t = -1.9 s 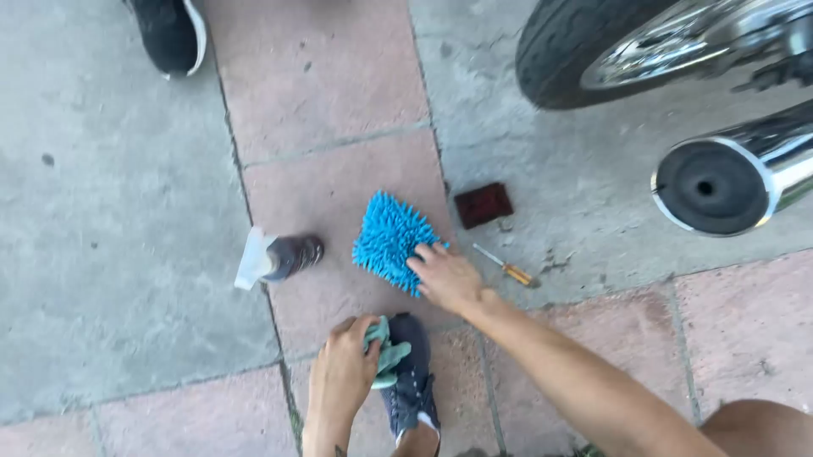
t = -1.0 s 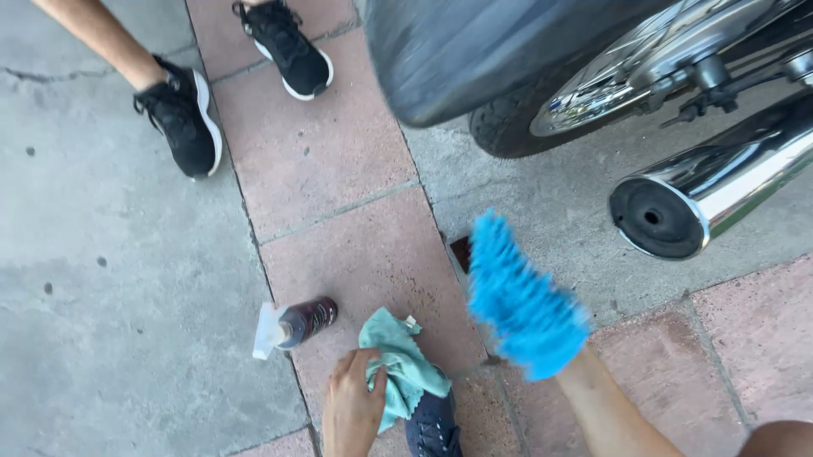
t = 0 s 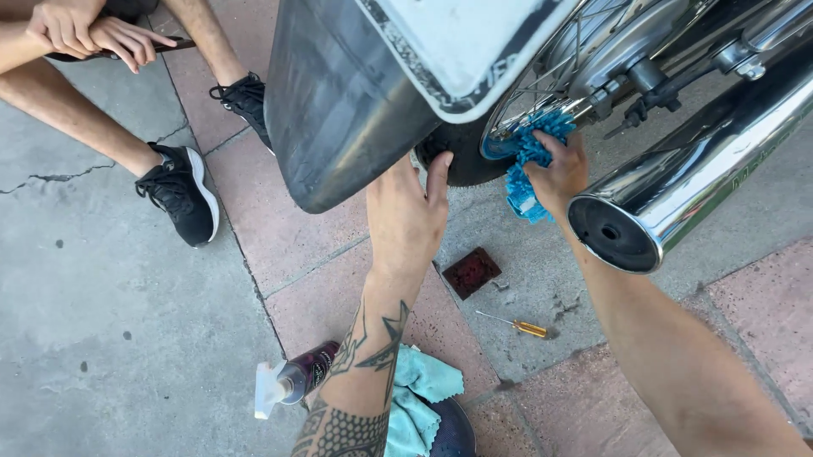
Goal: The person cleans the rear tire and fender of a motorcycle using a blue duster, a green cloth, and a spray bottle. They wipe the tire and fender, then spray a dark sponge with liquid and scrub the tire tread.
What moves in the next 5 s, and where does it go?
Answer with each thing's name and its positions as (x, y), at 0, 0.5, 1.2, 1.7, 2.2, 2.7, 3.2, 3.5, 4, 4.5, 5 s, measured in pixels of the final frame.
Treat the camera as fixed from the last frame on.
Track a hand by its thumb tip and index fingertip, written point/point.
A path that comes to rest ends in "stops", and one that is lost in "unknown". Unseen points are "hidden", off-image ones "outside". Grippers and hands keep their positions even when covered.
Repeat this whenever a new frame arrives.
blue microfiber duster mitt: (531, 163) (505, 174) (506, 174) (493, 178) (464, 218) (535, 274) stops
green cloth: (418, 396) (418, 396) (418, 396) (418, 396) (418, 396) (407, 399) (448, 426) (542, 296) (518, 175) (500, 183) (552, 164)
motorcycle rear wheel: (521, 114) (518, 117) (525, 122) (514, 130) (514, 130) (514, 130) (514, 130) (514, 130) (521, 122) stops
left hand: (446, 158)/(399, 117) (471, 149)/(439, 101) (436, 143)/(411, 116) (448, 232)/(432, 211) (436, 293)/(434, 272) (390, 375)/(401, 360) (435, 380)/(435, 387) (454, 238)/(432, 179) (489, 119)/(422, 82) (482, 123)/(407, 80) (482, 125)/(412, 87)
right hand: (531, 167)/(534, 130) (521, 170)/(524, 136) (523, 171)/(530, 134) (520, 174)/(527, 138) (526, 206)/(516, 171) (491, 321)/(480, 305) (466, 430)/(478, 413) (539, 251)/(511, 214) (522, 181)/(529, 148) (514, 186)/(505, 180) (565, 158)/(560, 129)

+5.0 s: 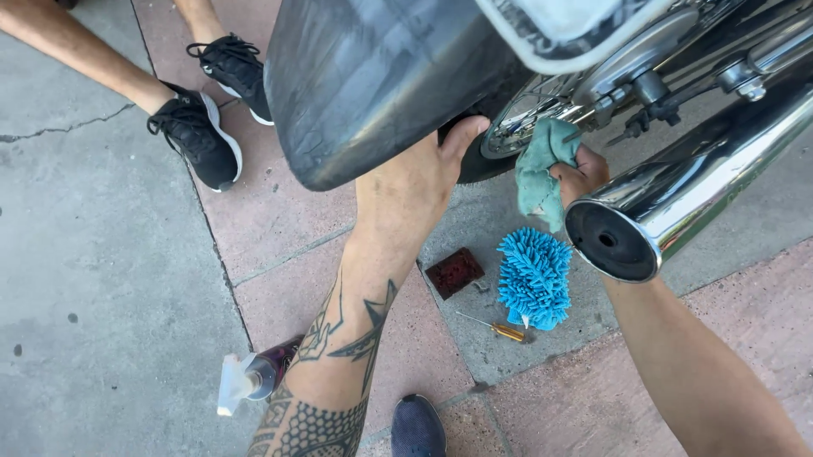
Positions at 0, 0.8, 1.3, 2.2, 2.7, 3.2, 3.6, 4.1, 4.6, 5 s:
green cloth: (546, 170) (543, 174) (548, 173) (545, 181) (491, 197) (495, 185) (624, 167) (500, 194) (500, 184) (562, 132)
motorcycle rear wheel: (521, 121) (519, 121) (512, 122) (515, 122) (515, 124) (476, 160) (477, 158) (476, 167) (464, 158) (529, 151)
left hand: (488, 122)/(420, 72) (480, 139)/(426, 100) (467, 142)/(419, 91) (471, 148)/(418, 104) (464, 159)/(411, 115) (460, 163)/(407, 116) (441, 199)/(401, 155) (484, 142)/(427, 111) (434, 205)/(404, 163) (491, 127)/(489, 59)
right hand: (554, 166)/(551, 138) (565, 152)/(534, 142) (571, 134)/(549, 129) (567, 131)/(557, 128) (486, 192)/(486, 176) (496, 196)/(494, 182) (565, 158)/(569, 155) (516, 192)/(508, 176) (515, 186)/(510, 180) (574, 160)/(570, 151)

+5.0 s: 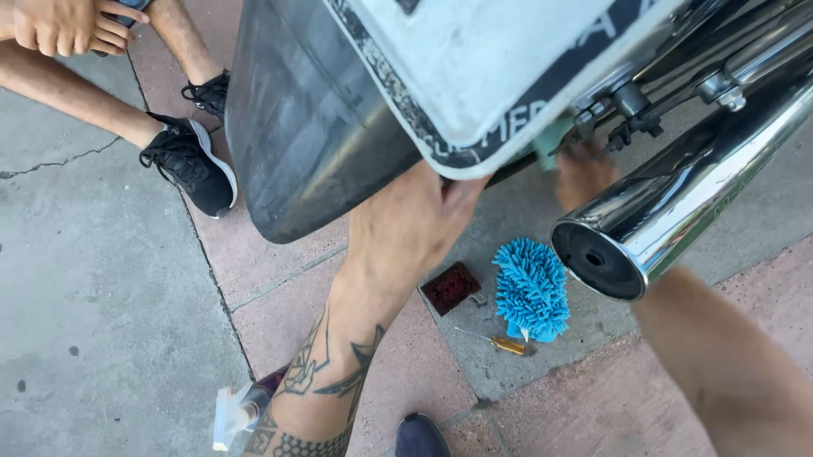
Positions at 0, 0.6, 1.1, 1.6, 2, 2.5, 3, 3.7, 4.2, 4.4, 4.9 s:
green cloth: (551, 140) (489, 200) (464, 219) (546, 147) (459, 219) (567, 144) (533, 167) (468, 219) (578, 135) (546, 140) (460, 220)
motorcycle rear wheel: (514, 165) (535, 118) (526, 135) (523, 141) (529, 132) (487, 176) (509, 151) (482, 157) (504, 168) (503, 152) (537, 136)
left hand: (467, 151)/(458, 87) (483, 138)/(415, 78) (439, 199)/(426, 163) (448, 155)/(450, 100) (439, 184)/(436, 181) (451, 200)/(412, 166) (480, 133)/(467, 108) (446, 196)/(393, 144) (436, 123)/(451, 100) (416, 117)/(454, 134) (446, 177)/(437, 164)
right hand: (565, 166)/(560, 157) (498, 202)/(492, 189) (482, 209)/(465, 183) (557, 162)/(555, 162) (475, 202)/(465, 179) (570, 162)/(567, 153) (541, 179)/(531, 168) (473, 207)/(461, 179) (603, 127)/(598, 113) (554, 173)/(549, 162) (481, 204)/(464, 181)

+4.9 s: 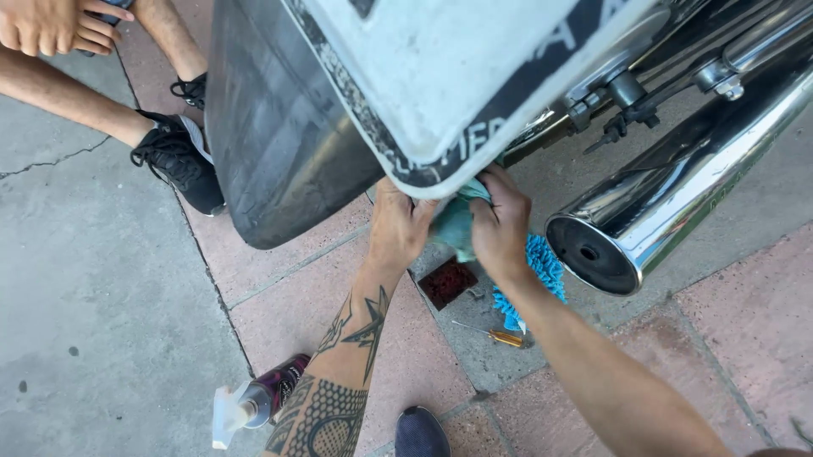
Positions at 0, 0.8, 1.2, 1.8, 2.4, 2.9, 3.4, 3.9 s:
green cloth: (457, 218) (511, 192) (529, 183) (476, 180) (518, 157) (503, 215) (506, 213) (521, 198)
motorcycle rear wheel: (533, 133) hidden hidden (536, 97) (500, 130) (485, 152) (477, 140) (477, 135)
left hand: (441, 177)/(432, 164) (406, 175)/(389, 153) (423, 178)/(398, 145) (440, 157)/(397, 92) (431, 166)/(404, 111) (432, 185)/(376, 133) (421, 174)/(383, 131) (419, 179)/(385, 136)
right hand: (478, 201)/(460, 179) (510, 137)/(519, 122) (538, 146)/(558, 142) (480, 180)/(470, 162) (527, 172)/(513, 159) (500, 202)/(498, 144) (505, 190)/(500, 133) (527, 166)/(516, 143)

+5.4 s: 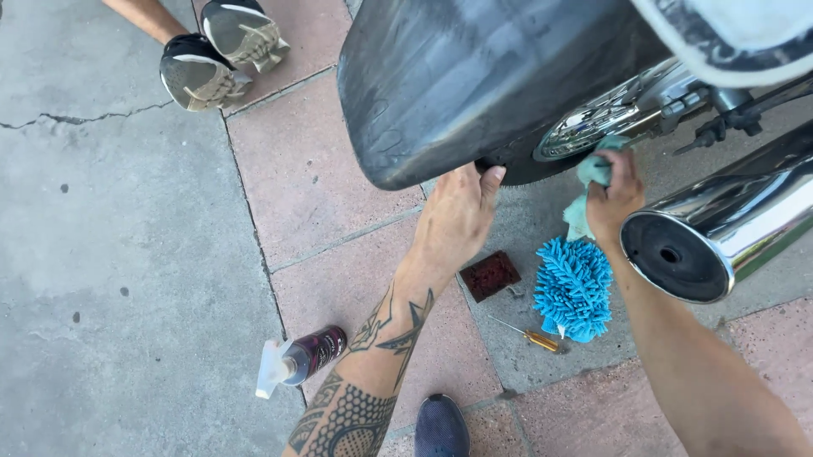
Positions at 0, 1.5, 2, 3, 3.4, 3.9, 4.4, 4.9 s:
green cloth: (591, 184) (569, 160) (603, 147) (498, 244) (392, 246) (382, 248) stops
spray bottle: (300, 358) (300, 358) (300, 358) (300, 358) (300, 358) (285, 359) (364, 371) (361, 376)
dark red sponge: (489, 275) (489, 275) (489, 275) (489, 275) (489, 275) (472, 303) (418, 328) (395, 335)
motorcycle rear wheel: (572, 129) (514, 154) (551, 146) (552, 129) stops
left hand: (493, 169)/(476, 142) (490, 179)/(462, 143) (504, 137)/(498, 92) (452, 315)/(457, 303) (406, 405)/(407, 411) (318, 346)/(293, 325) (387, 369)/(382, 358) (379, 375)/(372, 375)
right hand: (599, 183)/(595, 150) (667, 67)/(725, 6) (700, 103)/outside (524, 256)/(477, 209) (459, 257)/(458, 210) (453, 311)/(458, 291) (417, 299)/(405, 291) (404, 303)/(382, 300)

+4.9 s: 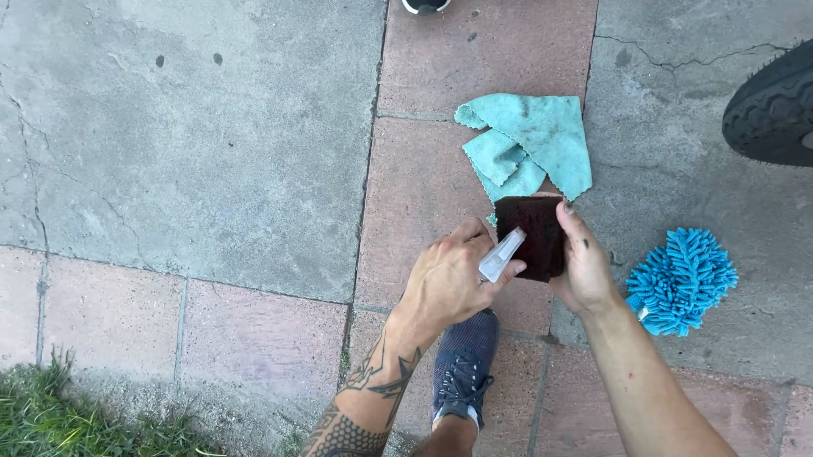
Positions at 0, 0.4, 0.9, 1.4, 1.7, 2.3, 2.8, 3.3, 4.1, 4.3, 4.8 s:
spray bottle: (497, 258) (501, 256) (508, 262) (514, 273) (513, 276) (506, 275) (503, 270) (497, 280) (481, 283) (479, 286) (486, 287)
dark red sponge: (530, 237) (537, 237) (549, 239) (551, 238) (548, 235) (544, 234) (546, 233) (536, 231) (515, 222) (516, 219) (536, 213)
left hand: (519, 265)/(493, 262) (524, 264)/(497, 263) (532, 272)/(503, 266) (539, 279)/(510, 274) (535, 276)/(508, 275) (533, 275)/(506, 273) (534, 275)/(505, 276) (534, 277)/(499, 274) (521, 271)/(483, 271) (520, 276)/(484, 273) (535, 276)/(492, 272)
right hand: (562, 210)/(528, 198) (573, 205)/(532, 197) (588, 206)/(545, 203) (594, 203)/(552, 198) (594, 202)/(553, 196) (588, 200)/(549, 193) (590, 199)/(550, 192) (580, 198)/(540, 190) (553, 183)/(514, 174) (553, 187)/(512, 174) (597, 203)/(536, 171)

